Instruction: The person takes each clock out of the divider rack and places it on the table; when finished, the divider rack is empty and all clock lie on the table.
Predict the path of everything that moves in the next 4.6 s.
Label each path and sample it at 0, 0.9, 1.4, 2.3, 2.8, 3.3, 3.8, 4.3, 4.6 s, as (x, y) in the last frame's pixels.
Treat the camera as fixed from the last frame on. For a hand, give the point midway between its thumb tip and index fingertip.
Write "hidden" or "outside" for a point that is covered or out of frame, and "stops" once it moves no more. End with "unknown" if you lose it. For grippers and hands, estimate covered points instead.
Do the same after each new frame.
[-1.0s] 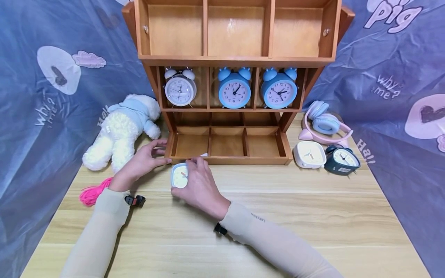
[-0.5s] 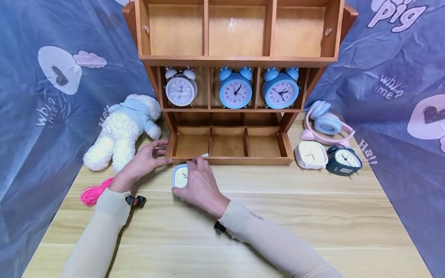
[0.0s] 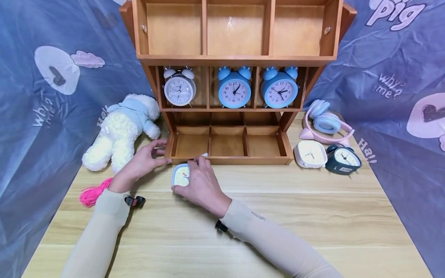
right hand: (183, 176) (189, 171) (191, 162) (216, 135) (239, 121) (270, 102) (290, 95) (290, 91) (287, 90)

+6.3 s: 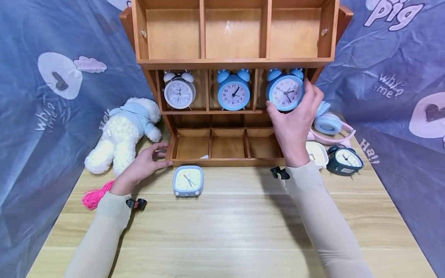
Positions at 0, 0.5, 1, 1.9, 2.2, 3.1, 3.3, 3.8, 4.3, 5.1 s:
blue twin-bell alarm clock: (286, 92) (284, 93) (283, 94) (276, 104) (272, 109) (262, 123) (260, 126) (255, 133) (251, 139) (243, 152)
right hand: (292, 88) (291, 90) (289, 90) (281, 101) (277, 107) (267, 122) (265, 126) (260, 134) (256, 139) (247, 153)

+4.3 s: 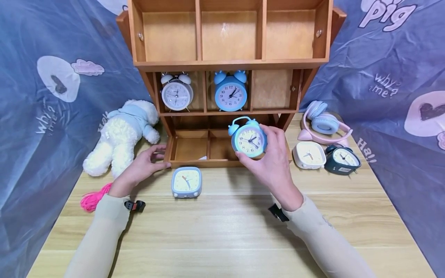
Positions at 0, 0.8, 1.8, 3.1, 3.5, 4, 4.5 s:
blue twin-bell alarm clock: (249, 140) (241, 152) (226, 173) (221, 185) stops
right hand: (254, 140) (245, 154) (230, 175) (224, 185) (224, 186) (224, 185) (225, 168)

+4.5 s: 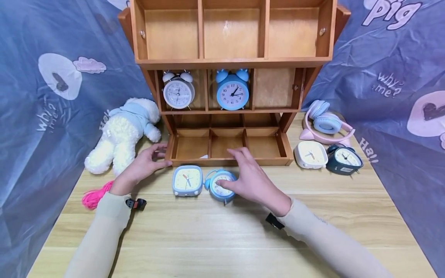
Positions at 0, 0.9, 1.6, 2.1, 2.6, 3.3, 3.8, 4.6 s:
right hand: (227, 167) (235, 114) (236, 91) (233, 86) (231, 86) (231, 87) (232, 86) (233, 90)

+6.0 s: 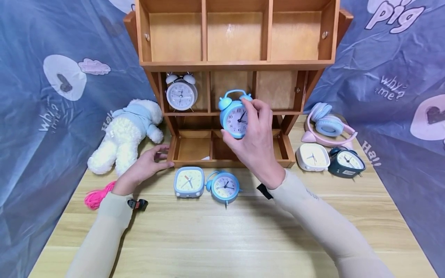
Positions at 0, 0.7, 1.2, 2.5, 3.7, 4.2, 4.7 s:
blue twin-bell alarm clock: (238, 119) (242, 138) (247, 152) (256, 181) stops
right hand: (236, 114) (241, 136) (247, 150) (259, 180) (256, 183) stops

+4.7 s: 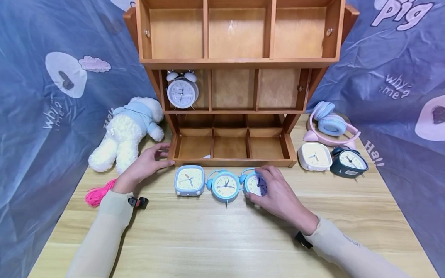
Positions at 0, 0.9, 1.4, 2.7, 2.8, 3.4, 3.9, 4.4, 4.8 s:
right hand: (257, 182) (231, 155) (212, 132) (181, 91) stops

